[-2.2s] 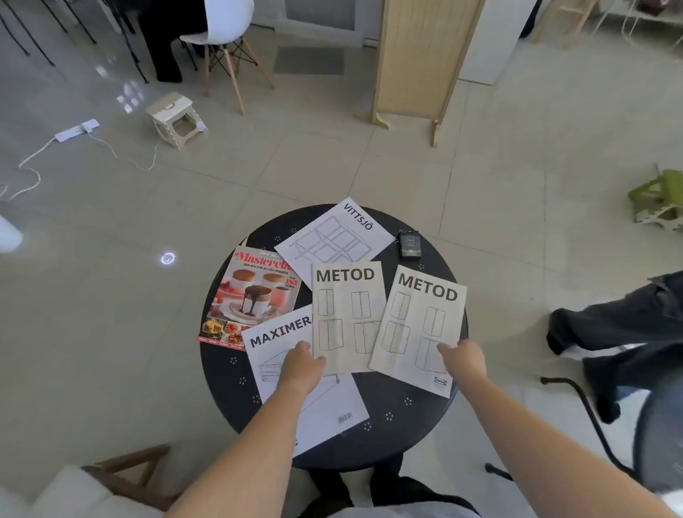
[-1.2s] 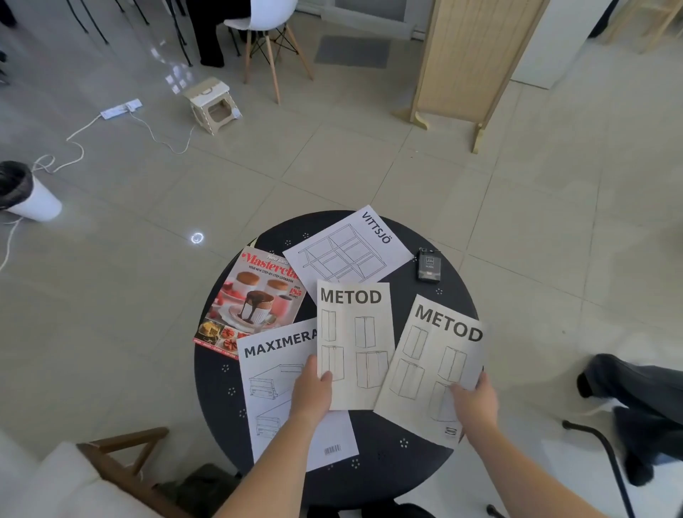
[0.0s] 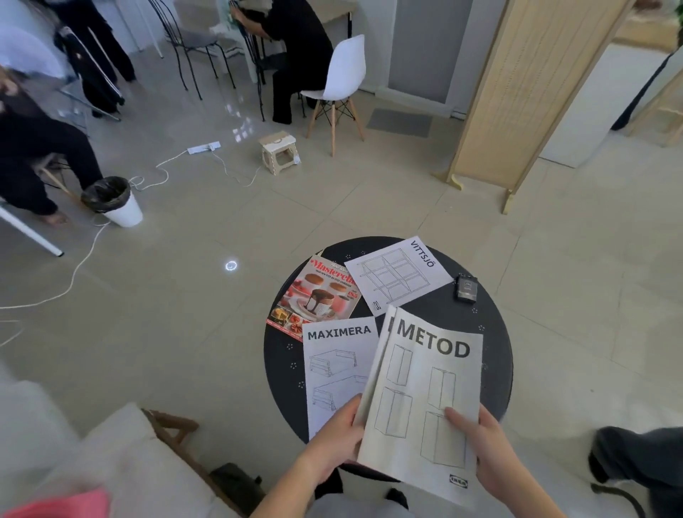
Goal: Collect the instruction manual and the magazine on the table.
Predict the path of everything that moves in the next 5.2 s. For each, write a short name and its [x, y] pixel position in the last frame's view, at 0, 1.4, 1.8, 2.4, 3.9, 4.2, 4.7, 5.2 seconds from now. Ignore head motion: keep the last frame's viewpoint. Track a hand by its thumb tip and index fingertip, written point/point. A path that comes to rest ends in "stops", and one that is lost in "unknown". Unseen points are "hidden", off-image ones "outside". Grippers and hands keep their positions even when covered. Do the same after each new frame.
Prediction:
METOD instruction manual: [424, 402] [431, 388] [422, 382] [422, 365] [426, 337] [428, 338] [435, 343] [435, 343]
METOD instruction manual: [380, 363] [382, 372] [374, 368] [378, 341] [395, 306] [398, 308] [401, 312] [396, 309]
MAXIMERA instruction manual: [338, 374] [350, 377] [347, 362] [366, 336] [381, 317] [383, 318] [386, 324] [382, 319]
VITTSJÖ instruction manual: [397, 274] [397, 274] [397, 274] [397, 274] [397, 274] [394, 272] [381, 271] [363, 288]
left hand: [385, 413]/[386, 393] [327, 382]/[332, 376] [327, 369]/[337, 359] [371, 350]/[378, 341] [356, 277]/[351, 262] [364, 272]/[354, 254] [343, 264]/[352, 262] [340, 316]/[342, 299]
right hand: [448, 410]/[446, 400] [456, 393]/[454, 382] [447, 389]/[445, 376] [445, 375]/[444, 365] [446, 343]/[449, 335] [447, 343]/[449, 337] [454, 348]/[457, 343] [453, 350]/[455, 342]

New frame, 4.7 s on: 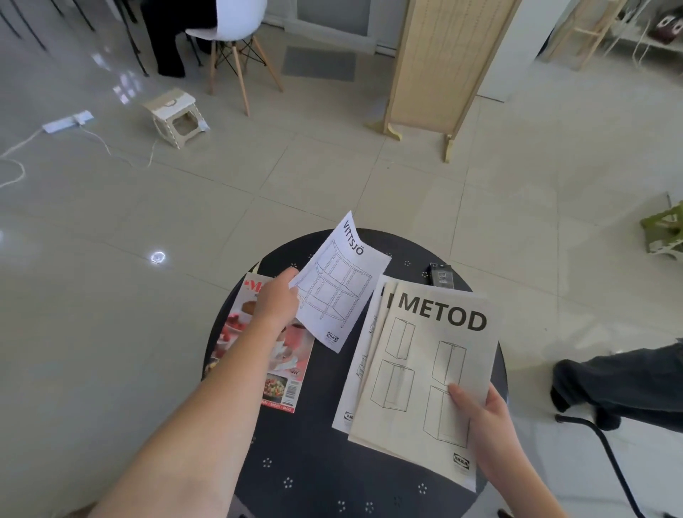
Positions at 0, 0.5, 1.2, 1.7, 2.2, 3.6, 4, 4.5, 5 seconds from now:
METOD instruction manual: [427, 381] [431, 391] [440, 422] [434, 446] [406, 428] [401, 399] [405, 401] [431, 415] [443, 411]
METOD instruction manual: [377, 344] [373, 353] [379, 378] [361, 383] [347, 379] [351, 351] [348, 351] [367, 366] [385, 361]
MAXIMERA instruction manual: [359, 358] [354, 364] [365, 387] [350, 385] [339, 381] [338, 375] [336, 377] [355, 395] [375, 361]
VITTSJÖ instruction manual: [338, 283] [325, 344] [355, 354] hidden hidden hidden hidden hidden hidden
red Masterclass food magazine: [267, 344] [267, 344] [267, 344] [267, 344] [267, 344] [278, 348] [300, 385] [336, 386] [352, 370]
left hand: [287, 288]/[299, 281] [299, 399]/[297, 371] [379, 502]/[373, 460] [374, 435]/[366, 410] [341, 404]/[338, 386] [261, 363]/[249, 352] [308, 405]/[292, 380] [364, 433]/[365, 403] [403, 440]/[392, 406]
right hand: [453, 387]/[453, 376] [457, 401]/[456, 383] [476, 440]/[463, 417] [462, 447]/[459, 408] [444, 426]/[440, 405] [429, 405]/[432, 389] [431, 410]/[433, 391] [457, 431]/[451, 400] [471, 418]/[477, 381]

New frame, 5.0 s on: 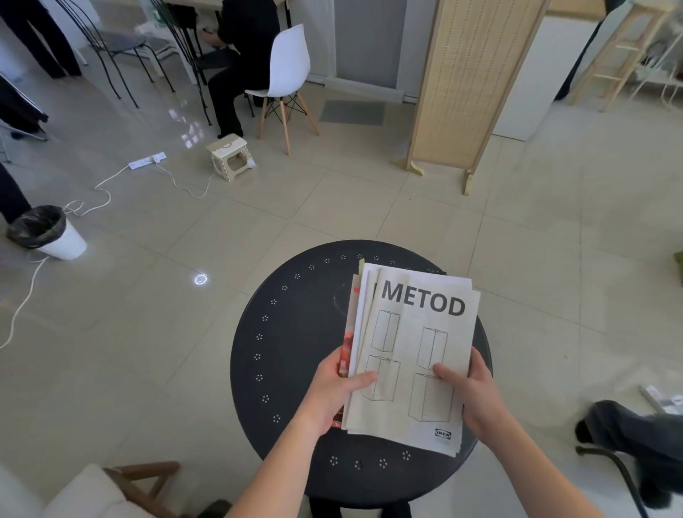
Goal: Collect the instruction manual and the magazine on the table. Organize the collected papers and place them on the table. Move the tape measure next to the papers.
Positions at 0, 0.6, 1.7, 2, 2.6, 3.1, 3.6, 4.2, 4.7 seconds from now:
METOD instruction manual: [412, 361] [400, 371] [399, 378] [395, 371] [340, 344] [315, 337] stops
left hand: [377, 374]/[372, 353] [355, 380]/[363, 365] [362, 385]/[362, 369] [355, 382]/[360, 369] [314, 354]/[303, 339] [283, 346]/[276, 332] [282, 347]/[270, 328] [302, 347]/[305, 323] [335, 338]/[326, 314]
right hand: [435, 369]/[445, 345] [416, 380]/[412, 367] [417, 400]/[412, 381] [417, 394]/[414, 383] [367, 365]/[361, 353] [339, 353]/[336, 344] [349, 362]/[351, 354] [348, 362]/[352, 353] [409, 316]/[420, 304]

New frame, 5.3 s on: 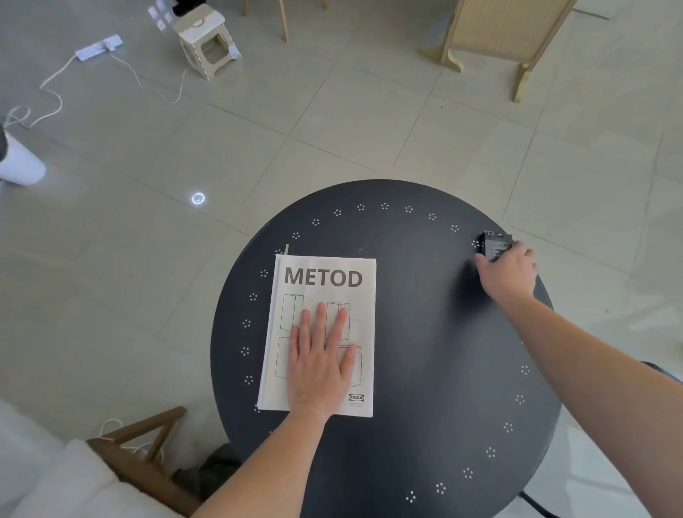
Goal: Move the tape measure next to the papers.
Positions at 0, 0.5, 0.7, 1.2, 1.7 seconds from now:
small black boxed tape measure: [497, 249] [496, 248] [492, 252] [447, 298] [419, 336]
right hand: [481, 259]/[511, 258] [483, 255]/[508, 259] [480, 258]/[504, 261] [434, 310]/[460, 305] [402, 348]/[432, 344]

